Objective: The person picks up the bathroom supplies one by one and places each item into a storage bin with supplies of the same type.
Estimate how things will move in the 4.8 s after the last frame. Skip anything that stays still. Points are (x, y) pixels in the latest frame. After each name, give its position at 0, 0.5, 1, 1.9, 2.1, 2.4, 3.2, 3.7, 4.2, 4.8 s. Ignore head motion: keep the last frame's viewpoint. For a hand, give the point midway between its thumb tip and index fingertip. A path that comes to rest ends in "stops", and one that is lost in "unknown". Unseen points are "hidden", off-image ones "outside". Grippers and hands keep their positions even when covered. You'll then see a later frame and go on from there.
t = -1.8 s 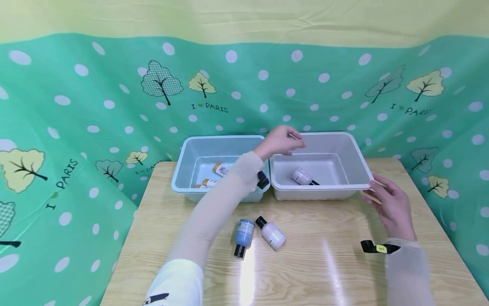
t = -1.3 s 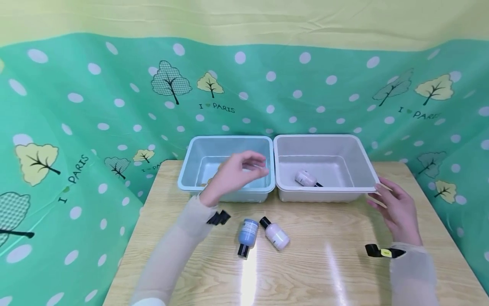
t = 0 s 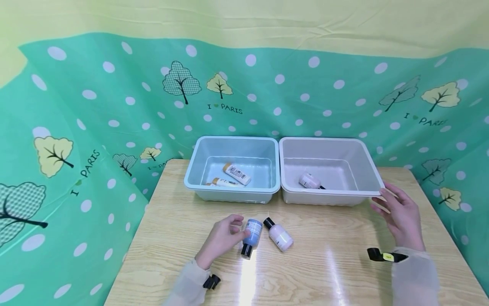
blue bottle with black cap: (251, 235) (251, 236) (252, 235) (250, 235) (251, 235) (254, 233) (279, 213) (294, 186) (305, 153) (318, 143)
left hand: (244, 227) (249, 233) (249, 231) (247, 231) (246, 231) (248, 228) (273, 207) (287, 180) (302, 147) (317, 138)

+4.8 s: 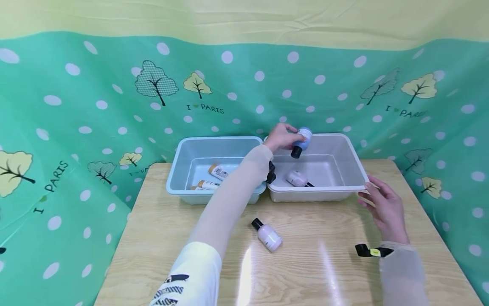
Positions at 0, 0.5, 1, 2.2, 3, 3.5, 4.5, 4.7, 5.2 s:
blue bottle with black cap: (302, 141) (307, 156) (318, 174) stops
left hand: (301, 135) (306, 156) (305, 154) (268, 176) (242, 219) (243, 220) (256, 222) (257, 224) (254, 231)

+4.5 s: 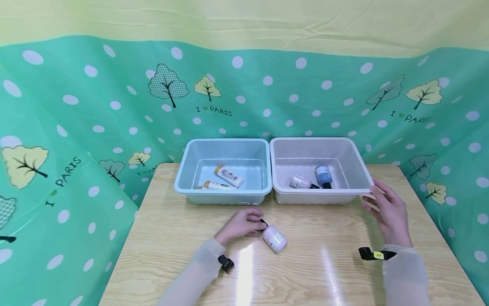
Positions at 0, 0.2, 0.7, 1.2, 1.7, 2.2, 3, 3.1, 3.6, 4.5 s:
pale pink bottle with black cap: (273, 237) (272, 238) (273, 240) (276, 242) (284, 236) (297, 209) (311, 158) (314, 154) (318, 152) (297, 177)
left hand: (262, 222) (262, 225) (260, 231) (262, 232) (269, 226) (278, 199) (295, 149) (300, 143) (310, 141) (308, 140)

